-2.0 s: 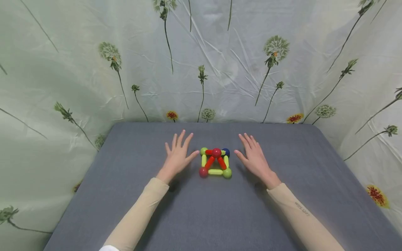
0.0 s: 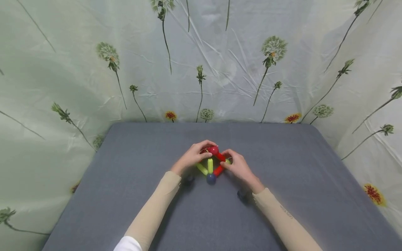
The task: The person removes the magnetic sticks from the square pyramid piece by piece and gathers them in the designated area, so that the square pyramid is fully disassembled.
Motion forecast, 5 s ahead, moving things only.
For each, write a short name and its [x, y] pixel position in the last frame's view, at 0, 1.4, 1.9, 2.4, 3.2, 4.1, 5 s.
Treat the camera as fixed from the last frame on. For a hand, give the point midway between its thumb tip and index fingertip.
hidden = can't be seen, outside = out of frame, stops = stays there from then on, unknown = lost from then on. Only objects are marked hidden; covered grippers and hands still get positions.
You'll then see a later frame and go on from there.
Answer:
red magnetic ball: [214, 150] [211, 146] [204, 142] stops
green magnetic ball: [229, 162] [221, 179] stops
blue magnetic ball: [211, 178] [197, 178] stops
red magnetic stick: [205, 151] hidden [204, 153] [204, 153] [204, 149] hidden [176, 142]
red magnetic stick: hidden [217, 157] [217, 157] [217, 157] [217, 157] [217, 157] [184, 147]
yellow-green magnetic stick: [210, 166] [202, 167] stops
red magnetic stick: [221, 158] [217, 169] stops
red magnetic stick: [219, 170] [209, 178] stops
left hand: [214, 151] [209, 148] [202, 142] [204, 140] [204, 150] [189, 141] [178, 147]

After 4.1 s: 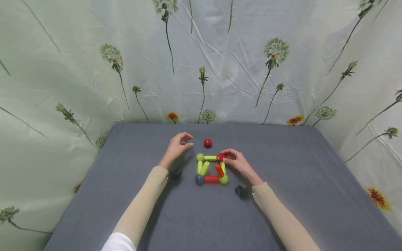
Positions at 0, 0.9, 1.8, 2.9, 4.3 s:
red magnetic stick: [220, 158] [186, 148] [178, 145] stops
yellow-green magnetic stick: [205, 168] [205, 168] [205, 168] [177, 149] [176, 149]
red magnetic stick: [220, 170] [220, 170] [220, 170] [220, 170] [176, 153]
left hand: [191, 142] [180, 148] [206, 167] [173, 148] [169, 153]

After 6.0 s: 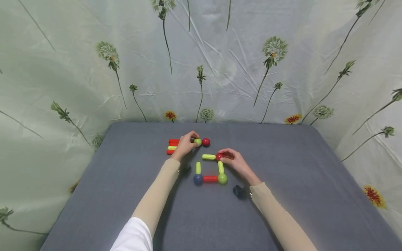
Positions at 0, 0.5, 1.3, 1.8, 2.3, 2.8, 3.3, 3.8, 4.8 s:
blue magnetic ball: [198, 180] [198, 180] [198, 180] [198, 180] [198, 180] [198, 180] [198, 180] [199, 180] [197, 149]
yellow-green magnetic stick: [209, 157] [209, 156] [174, 157] stops
yellow-green magnetic stick: [198, 168] [198, 168] [198, 168] [198, 168] [198, 168] [177, 160] [173, 160] stops
left hand: [197, 141] [206, 158] [171, 157] [172, 155] [198, 167] [172, 160] [172, 160] [200, 182] [206, 166]

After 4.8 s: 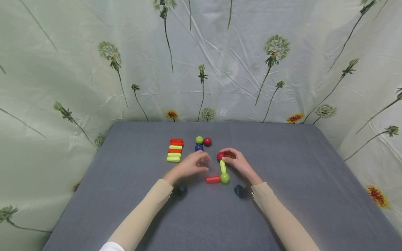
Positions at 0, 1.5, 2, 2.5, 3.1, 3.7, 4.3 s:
red magnetic ball: [221, 156] [224, 159] [227, 163] [227, 162] [227, 162] [227, 162] [214, 150]
green magnetic ball: [225, 178] [211, 176] [205, 168] [191, 143] stops
yellow-green magnetic stick: [223, 167] [218, 167] [216, 166] [216, 166] [216, 165] [214, 168] [174, 170]
left hand: [208, 165] [186, 165] [205, 170] [190, 143] [209, 160] [210, 169] [169, 170]
right hand: [220, 156] [221, 159] [223, 163] [223, 163] [223, 162] [223, 162] [210, 149]

